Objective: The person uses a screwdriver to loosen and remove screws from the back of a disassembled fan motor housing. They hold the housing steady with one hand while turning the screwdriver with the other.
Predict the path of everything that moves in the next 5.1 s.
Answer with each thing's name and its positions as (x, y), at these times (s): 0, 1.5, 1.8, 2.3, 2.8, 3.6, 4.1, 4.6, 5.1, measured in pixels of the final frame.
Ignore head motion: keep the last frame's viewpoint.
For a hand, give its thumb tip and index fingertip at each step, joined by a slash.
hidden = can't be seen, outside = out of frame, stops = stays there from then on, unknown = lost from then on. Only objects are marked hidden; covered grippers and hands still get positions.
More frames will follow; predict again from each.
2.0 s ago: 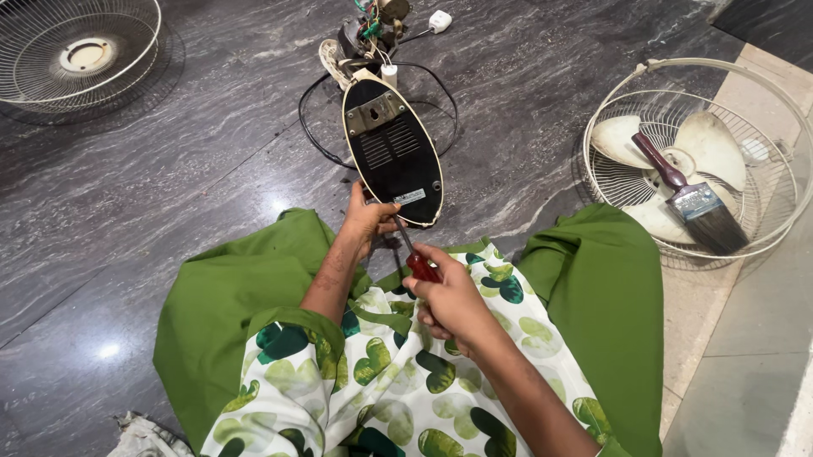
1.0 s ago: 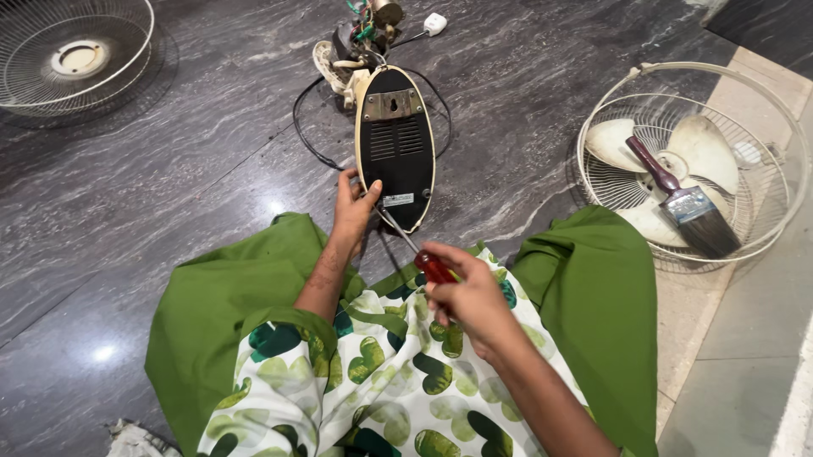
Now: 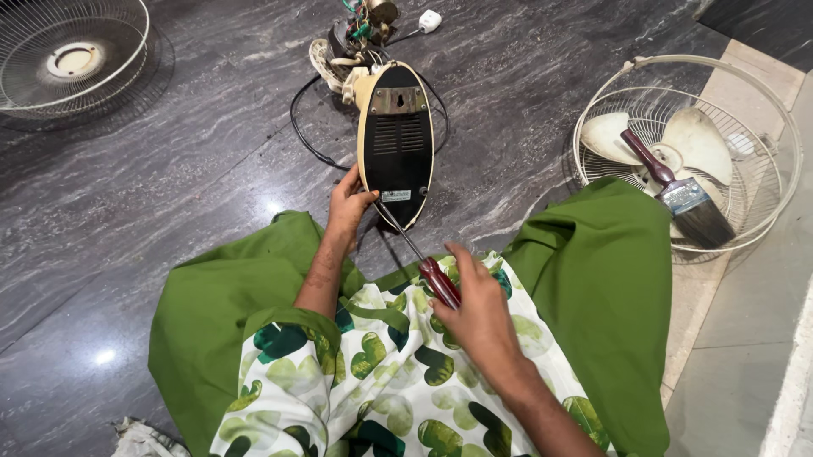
red-handled screwdriver: (428, 267) (429, 233) (430, 229) (428, 227) (436, 229) (419, 240) (407, 221) (414, 246) (401, 246)
left hand: (376, 193)/(369, 158) (369, 192)/(360, 150) (370, 190)/(360, 148) (368, 191)/(358, 153) (370, 188)/(358, 150) (372, 180)/(362, 189) (380, 181)/(388, 197) (374, 189)/(389, 193) (372, 190)/(382, 191)
right hand: (436, 301)/(447, 246) (449, 258)/(445, 234) (440, 244)/(445, 227) (440, 246)/(440, 214) (460, 256)/(439, 237) (438, 245)/(427, 231) (418, 257)/(403, 246) (431, 268)/(439, 243) (405, 290)/(402, 253)

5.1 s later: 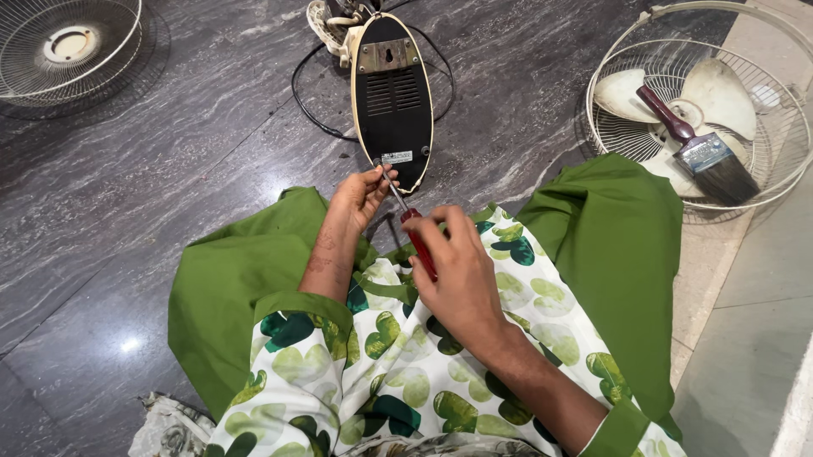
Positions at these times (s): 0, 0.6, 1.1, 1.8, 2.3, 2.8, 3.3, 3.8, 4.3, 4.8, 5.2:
red-handled screwdriver: (410, 218) (399, 220) (416, 207) (418, 210) (413, 211) (410, 211) (418, 209) stops
cream fan body with black oval base plate and motor: (389, 80) (387, 82) (379, 85) (377, 86) (372, 88) (371, 88) (382, 86) stops
left hand: (378, 167)/(388, 168) (377, 169)/(387, 166) (365, 161)/(373, 171) stops
right hand: (416, 262)/(411, 226) (422, 286)/(402, 265) (444, 254)/(436, 236) (440, 261)/(431, 246) (438, 264)/(427, 246) (436, 258)/(425, 244) (445, 256)/(435, 240) (444, 255)/(435, 239) (444, 254)/(435, 239) (456, 242)/(448, 224) (451, 249)/(440, 237)

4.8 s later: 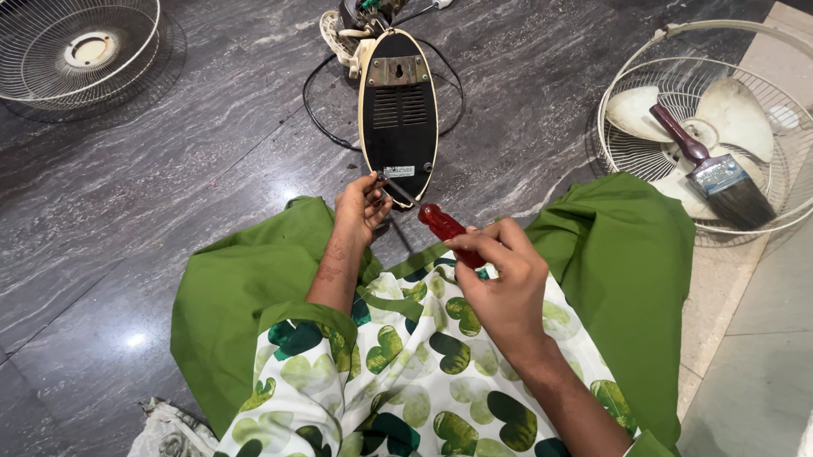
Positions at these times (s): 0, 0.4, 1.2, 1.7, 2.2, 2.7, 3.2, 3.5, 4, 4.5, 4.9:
red-handled screwdriver: (429, 215) (424, 217) (416, 189) (410, 176) (421, 180) (420, 181) (424, 184) (422, 185) (434, 183) (438, 194) (448, 200)
left hand: (372, 174)/(379, 184) (373, 173)/(380, 185) (370, 170)/(378, 181) (369, 165)/(378, 175) (370, 166)/(379, 177) (373, 167)/(382, 178) (377, 169)/(384, 181) (378, 169)/(385, 181) (372, 170)/(386, 193) (373, 166)/(382, 166) (387, 169)/(390, 165)
right hand: (461, 256)/(454, 238) (456, 264)/(445, 251) (423, 209)/(436, 179) (440, 189)/(424, 179) (447, 185)/(437, 171) (443, 193)/(420, 179) (451, 202)/(435, 194) (442, 214)/(428, 208) (464, 204)/(441, 186) (447, 208)/(448, 190) (458, 212)/(474, 206)

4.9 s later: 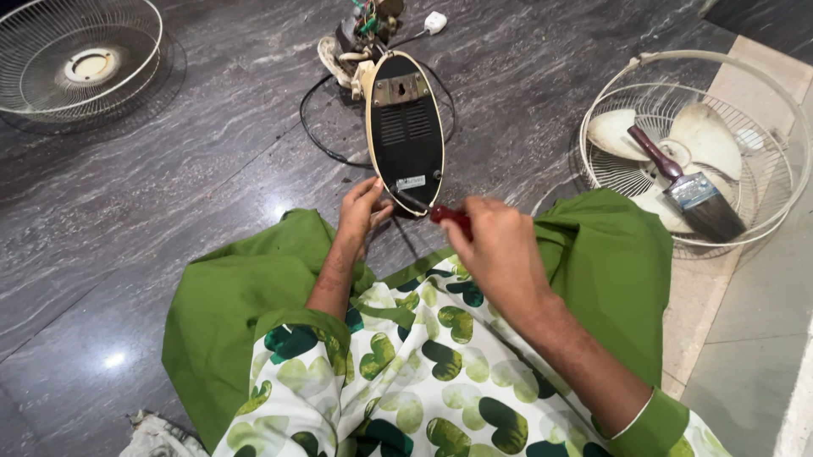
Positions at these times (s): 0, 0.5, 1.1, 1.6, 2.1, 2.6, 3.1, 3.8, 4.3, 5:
red-handled screwdriver: (440, 213) (432, 225) (422, 229) (424, 229) (421, 223) (424, 216) (424, 218) (411, 228) (393, 261) (409, 267)
cream fan body with black oval base plate and motor: (400, 110) (396, 111) (372, 122) (390, 112) (388, 112) (379, 116) (376, 118) (378, 115) (371, 119) (362, 122)
left hand: (380, 184)/(382, 181) (394, 192)/(380, 180) (395, 198)/(383, 184) (395, 190)/(393, 177) (394, 192)/(388, 176) (390, 194)/(385, 179) (388, 193)/(384, 182) (382, 198)/(381, 180) (379, 197)/(376, 182) (375, 206)/(378, 196)
right hand: (449, 225)/(464, 219) (440, 241)/(464, 229) (441, 275)/(444, 240) (432, 244)/(442, 238) (421, 265)/(434, 231) (433, 266)/(436, 219) (425, 248)/(453, 232) (418, 252)/(452, 263) (394, 323)/(400, 272) (419, 285)/(422, 267)

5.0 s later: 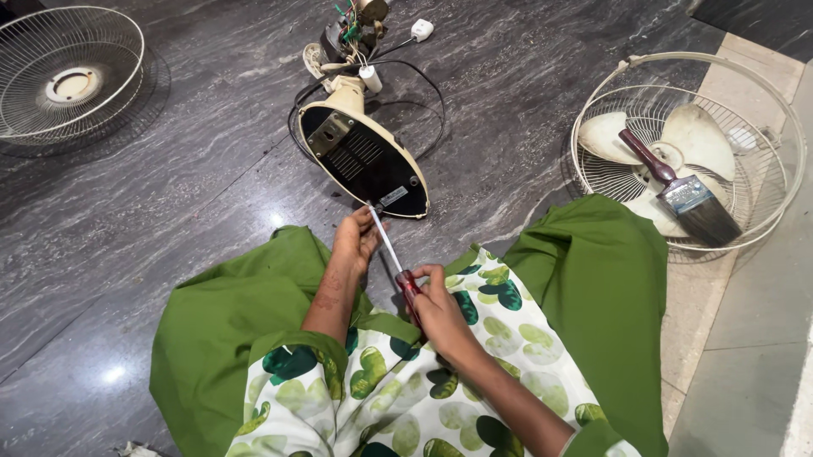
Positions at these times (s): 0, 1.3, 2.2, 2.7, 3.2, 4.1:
left hand: (368, 214)/(371, 204) (376, 229)/(375, 210) (389, 228)/(386, 225) (389, 225)/(385, 222) (403, 225)/(400, 220) (405, 230)/(403, 229)

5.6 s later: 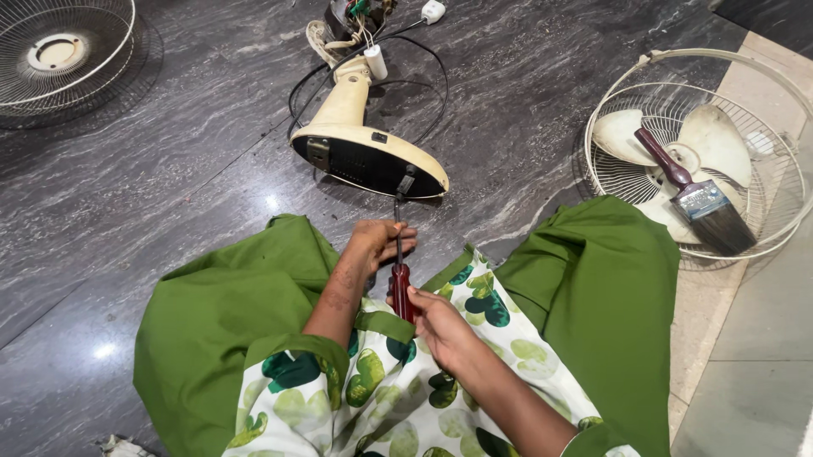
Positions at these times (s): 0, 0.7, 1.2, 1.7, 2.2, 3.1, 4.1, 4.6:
red-handled screwdriver: (400, 269) (406, 265) (408, 259) (406, 262) (413, 262) (414, 264) (424, 252) (437, 249)
left hand: (399, 225)/(403, 226) (411, 224)/(409, 227) (415, 222)/(418, 230) (414, 223)/(415, 229) (415, 224)/(417, 227) (419, 226)/(420, 227) (429, 229)/(428, 229) (440, 229)/(438, 228)
right hand: (410, 289)/(395, 293) (395, 285)/(398, 282) (410, 274)/(389, 275) (400, 292)/(396, 282) (413, 289)/(404, 280) (415, 292)/(405, 282) (429, 265)/(418, 266) (443, 263)/(433, 267)

